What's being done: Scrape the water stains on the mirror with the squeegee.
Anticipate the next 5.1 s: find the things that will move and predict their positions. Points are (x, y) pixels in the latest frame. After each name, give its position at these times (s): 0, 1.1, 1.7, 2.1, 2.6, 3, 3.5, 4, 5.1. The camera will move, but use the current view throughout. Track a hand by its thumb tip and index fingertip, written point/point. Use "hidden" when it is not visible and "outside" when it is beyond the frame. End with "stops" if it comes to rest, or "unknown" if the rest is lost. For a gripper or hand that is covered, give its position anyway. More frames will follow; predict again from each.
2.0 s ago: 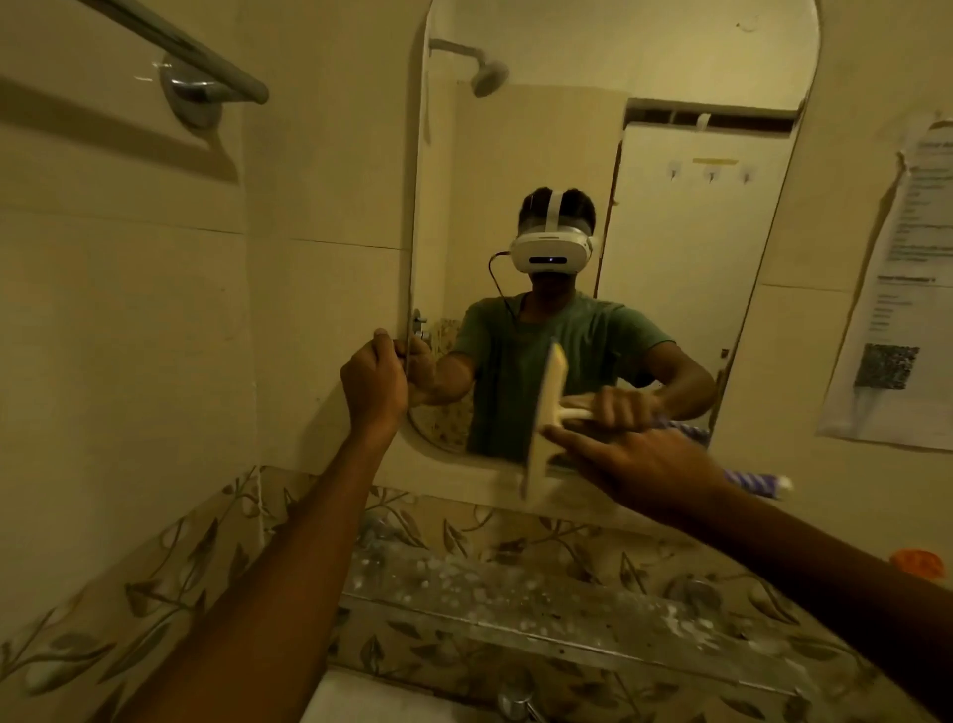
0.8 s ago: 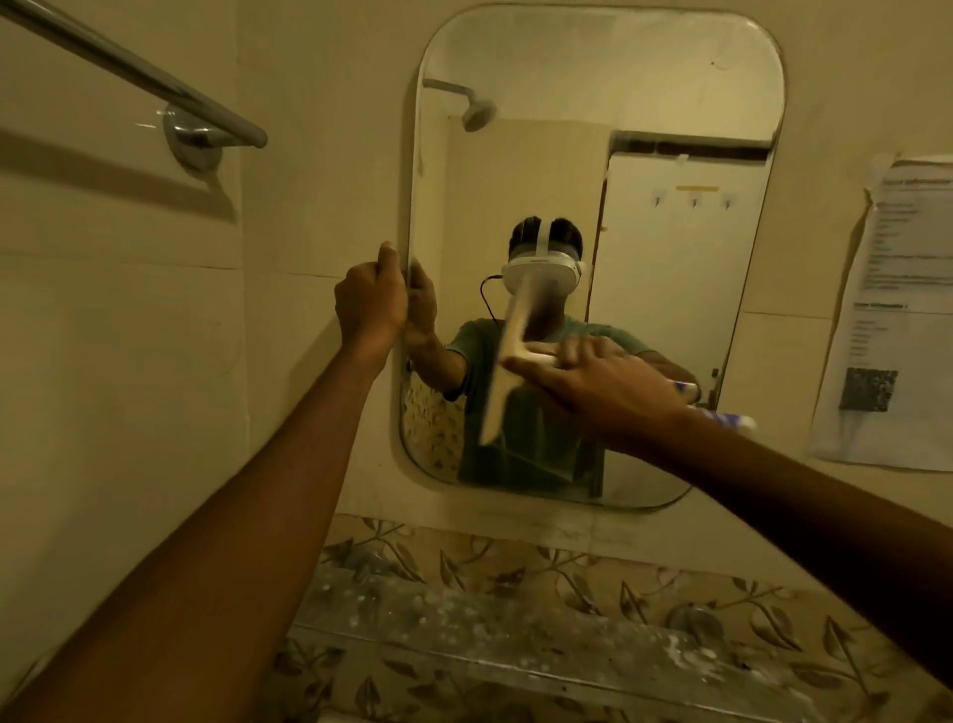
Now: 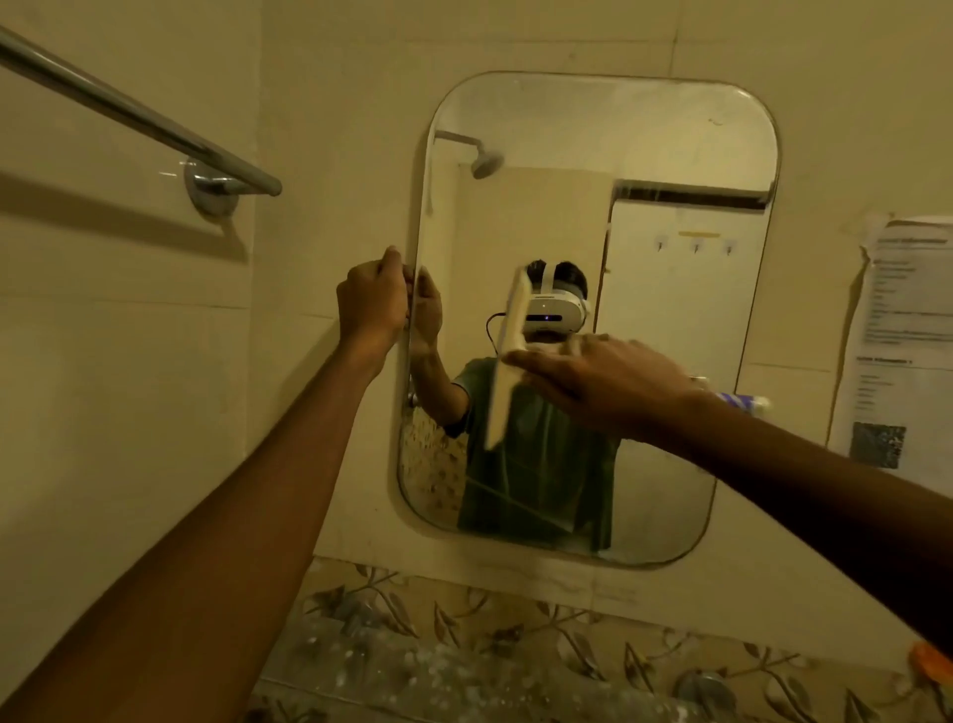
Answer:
white squeegee with blue striped handle: (512, 361) (484, 225) (468, 172) (582, 168) (687, 95) (672, 220) (688, 269) (710, 109) (678, 268)
left hand: (388, 245)/(413, 279) (395, 170)/(424, 207) (404, 136)/(426, 182) (401, 151)/(423, 189) (400, 151)/(417, 191) (399, 155)/(416, 197) (404, 181)/(416, 224) (402, 177)/(418, 220) (399, 244)/(410, 285)
right hand: (527, 377)/(498, 339) (504, 222)/(478, 200) (481, 160)/(456, 148) (607, 161)/(578, 150) (696, 82)/(685, 68) (666, 231)/(674, 206) (686, 285)/(697, 265) (714, 89)/(724, 94) (678, 273)/(687, 262)

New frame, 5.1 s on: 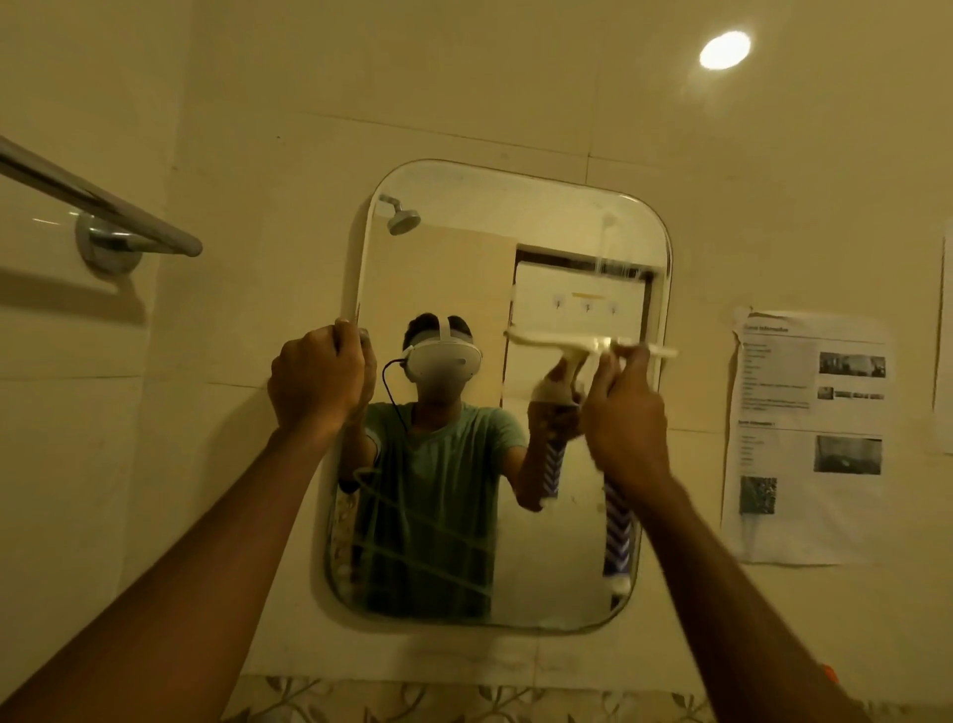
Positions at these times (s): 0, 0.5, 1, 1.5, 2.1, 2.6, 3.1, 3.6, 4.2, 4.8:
white squeegee with blue striped handle: (605, 349) (562, 498) (568, 483) (586, 486) (474, 507) (442, 575) (430, 565) (402, 580) (454, 557) (417, 610)
left hand: (336, 315)/(344, 354) (332, 372)/(340, 405) (325, 433)/(336, 463) (313, 490)/(327, 520) (304, 473)/(326, 525) (294, 471)/(328, 525) (294, 474)/(328, 524) (307, 489)/(324, 532) (314, 510)/(326, 538) (303, 528)/(322, 551)
right hand: (606, 355)/(610, 344) (555, 521)/(571, 490) (570, 502)/(583, 478) (595, 497)/(597, 482) (472, 532)/(486, 496) (436, 617)/(457, 554) (438, 618)/(430, 554) (419, 624)/(395, 566) (464, 597)/(444, 542) (438, 651)/(409, 593)

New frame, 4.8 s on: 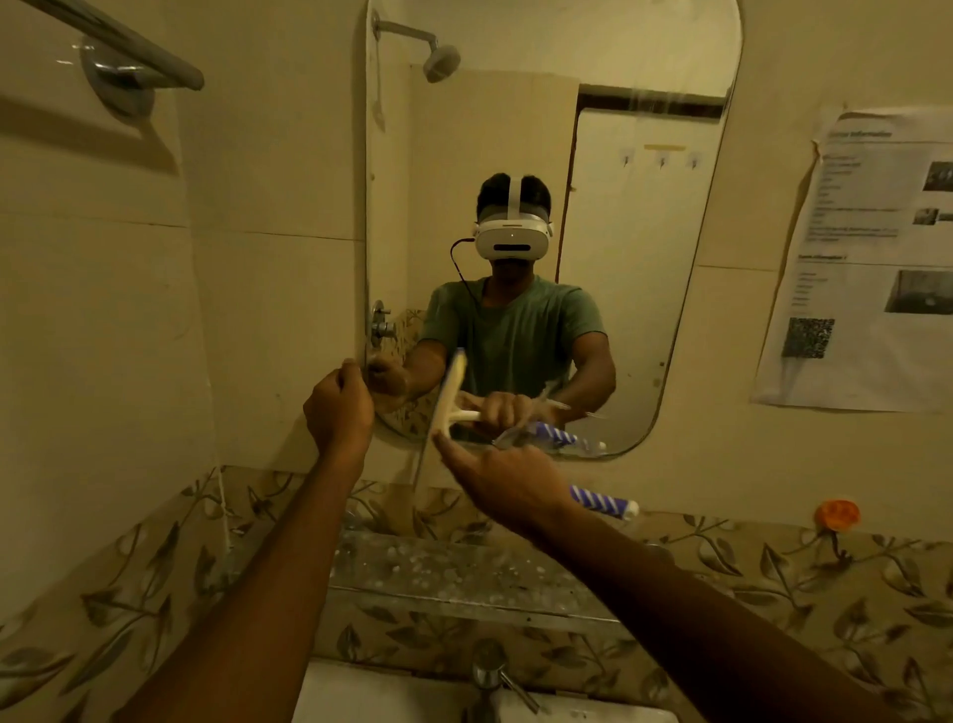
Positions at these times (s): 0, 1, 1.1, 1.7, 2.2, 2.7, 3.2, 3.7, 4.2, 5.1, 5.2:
white squeegee with blue striped handle: (444, 428) (526, 430) (558, 446) (549, 449) (512, 444) (559, 447) (501, 352) (490, 343) (513, 407) (447, 373) (421, 374)
left hand: (344, 360)/(364, 382) (345, 369)/(362, 388) (345, 370)/(362, 388) (345, 375)/(366, 392) (365, 413)/(394, 420) (340, 368)/(359, 384) (346, 239)/(364, 267) (352, 246)/(369, 269) (345, 246)/(369, 274) (345, 284)/(367, 309) (343, 285)/(366, 315)
right hand: (462, 459)/(436, 414) (532, 461)/(519, 420) (560, 475)/(549, 432) (557, 481)/(542, 442) (523, 475)/(506, 433) (565, 476)/(549, 432) (512, 392)/(497, 344) (492, 371)/(486, 327) (512, 447)/(509, 398) (449, 412)/(444, 365) (425, 409)/(417, 364)

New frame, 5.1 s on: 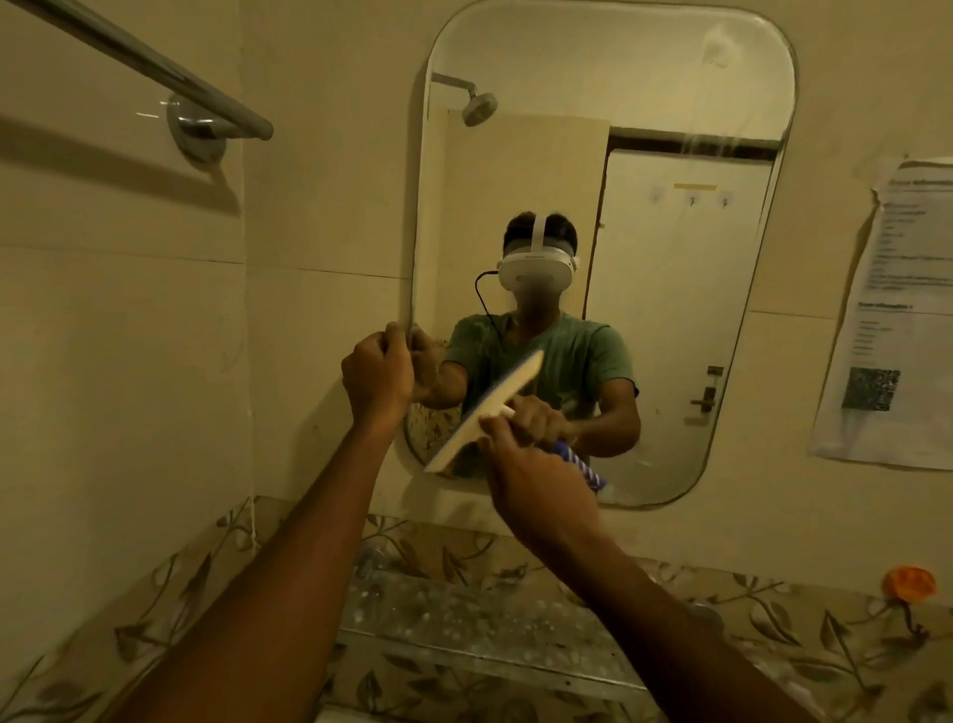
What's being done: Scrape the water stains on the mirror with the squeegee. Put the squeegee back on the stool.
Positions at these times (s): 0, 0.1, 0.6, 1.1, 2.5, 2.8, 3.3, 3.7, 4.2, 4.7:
white squeegee with blue striped handle: (488, 413) (462, 413) (576, 477) (600, 497) (630, 503) (569, 478) (664, 518) (717, 545) (809, 585) outside
left hand: (390, 321)/(409, 346) (388, 322)/(409, 351) (384, 335)/(407, 365) (383, 334)/(405, 363) (390, 430)/(399, 435) (424, 468)/(445, 468) (416, 476)/(441, 468) (454, 481)/(460, 486) (637, 526)/(617, 508) outside
right hand: (489, 453)/(486, 405) (465, 449)/(458, 403) (583, 513)/(568, 464) (598, 536)/(591, 490) (638, 540)/(614, 489) (583, 516)/(565, 475) (671, 552)/(653, 504) (729, 590)/(713, 531) (821, 611)/(822, 579) outside

